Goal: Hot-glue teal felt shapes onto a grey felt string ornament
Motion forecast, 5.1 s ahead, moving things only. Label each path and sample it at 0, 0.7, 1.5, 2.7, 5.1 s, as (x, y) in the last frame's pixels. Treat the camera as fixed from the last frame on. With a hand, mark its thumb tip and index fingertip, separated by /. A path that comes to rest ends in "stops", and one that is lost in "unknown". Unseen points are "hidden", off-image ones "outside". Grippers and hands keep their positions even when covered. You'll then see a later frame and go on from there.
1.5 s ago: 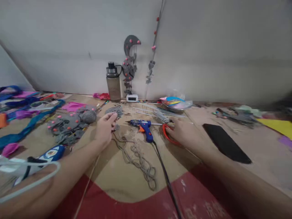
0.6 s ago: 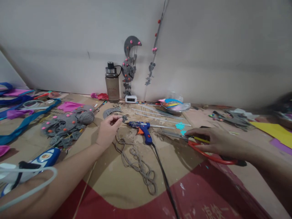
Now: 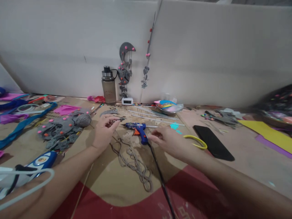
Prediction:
blue hot glue gun: (138, 129) (138, 129) (138, 127) (139, 123) hidden
small grey felt flower: (121, 119) (116, 116) (119, 119) stops
loose grey yarn string: (134, 162) (141, 175) (133, 170) stops
left hand: (119, 120)/(119, 119) (115, 118)/(113, 117) (118, 120)/(117, 121) (118, 121)/(115, 124) (117, 120)/(115, 125)
right hand: (149, 134)/(152, 138) (120, 152)/(120, 148) (141, 135)/(143, 134) (136, 132)/(136, 128) unknown

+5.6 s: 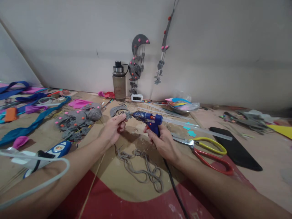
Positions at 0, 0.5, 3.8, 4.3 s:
scissors with red and yellow handles: (196, 147) (196, 147) (216, 157) (188, 125)
blue hot glue gun: hidden (151, 119) (149, 126) (149, 126)
loose grey yarn string: (142, 167) (142, 167) (145, 173) (145, 170)
left hand: (127, 116)/(125, 120) (127, 115)/(125, 120) (144, 158)/(151, 161) (141, 145)/(146, 143)

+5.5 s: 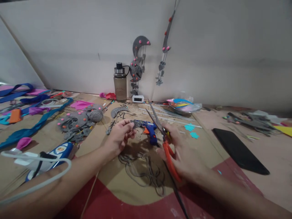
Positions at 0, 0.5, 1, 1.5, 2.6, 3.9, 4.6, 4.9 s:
scissors with red and yellow handles: (165, 139) (156, 140) (155, 141) (155, 141) (161, 137) (156, 141) stops
left hand: (136, 124)/(132, 124) (136, 129)/(131, 126) (140, 132)/(135, 127) (140, 130)/(136, 127) (137, 126)/(133, 124) (140, 129)/(137, 126) stops
right hand: (158, 146)/(158, 125) (156, 147)/(152, 131) (156, 149)/(151, 133) (155, 148)/(151, 133) (157, 142)/(155, 128) (156, 147)/(152, 131) stops

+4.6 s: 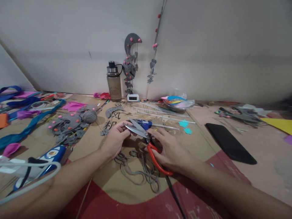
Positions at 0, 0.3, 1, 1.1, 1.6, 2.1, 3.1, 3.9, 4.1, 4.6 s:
scissors with red and yellow handles: (150, 140) (150, 140) (152, 135) (151, 136) (155, 131) (173, 134) (181, 139) stops
small grey felt flower: (131, 130) (131, 130) (134, 125) (134, 127) (135, 127) (136, 126) (133, 126) (134, 128) stops
right hand: (150, 147)/(146, 131) (150, 146)/(146, 131) (151, 140)/(149, 127) (151, 142)/(147, 128) (152, 135)/(150, 122) (172, 135)/(170, 124) (137, 132)/(136, 133) (137, 134)/(140, 136) (137, 134)/(141, 137) (137, 131)/(139, 136)

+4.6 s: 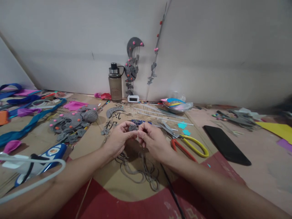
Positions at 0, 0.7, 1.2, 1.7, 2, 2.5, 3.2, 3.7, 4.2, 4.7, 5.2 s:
left hand: (139, 131)/(135, 127) (136, 127)/(132, 124) (136, 128)/(131, 124) (137, 128)/(132, 125) (138, 128)/(133, 126) (137, 129)/(133, 126) (134, 124)/(129, 123) (135, 126)/(131, 125) (139, 131)/(137, 129) (136, 126)/(135, 129) (134, 124)/(132, 127)
right hand: (138, 131)/(140, 136) (136, 132)/(140, 134) (137, 130)/(139, 134) (136, 133)/(135, 132) (136, 132)/(137, 134) (136, 131)/(138, 135) (133, 139)/(134, 144) (136, 139)/(136, 141) (143, 126)/(140, 126) (148, 125)/(144, 127) (151, 128)/(146, 130)

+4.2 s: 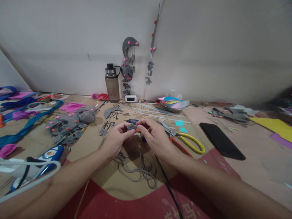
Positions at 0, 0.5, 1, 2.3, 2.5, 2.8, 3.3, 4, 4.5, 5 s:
small grey felt flower: (132, 127) (134, 127) (133, 124) (133, 130) (132, 130) (133, 130) hidden hidden hidden (134, 148)
left hand: (136, 131)/(134, 129) (133, 126)/(132, 129) (131, 124)/(130, 127) (132, 135)/(133, 136) (129, 135)/(131, 136) (133, 130)/(134, 129) (138, 134)/(134, 135) (135, 122)/(137, 126) (128, 118)/(130, 127) (132, 145)/(133, 143)
right hand: (139, 126)/(137, 126) (144, 124)/(141, 126) (147, 127)/(143, 129) (140, 127)/(141, 129) (139, 128)/(141, 128) (138, 128)/(141, 127) (137, 132)/(137, 131) (137, 122)/(135, 125) (142, 126)/(139, 125) (168, 128)/(171, 126)

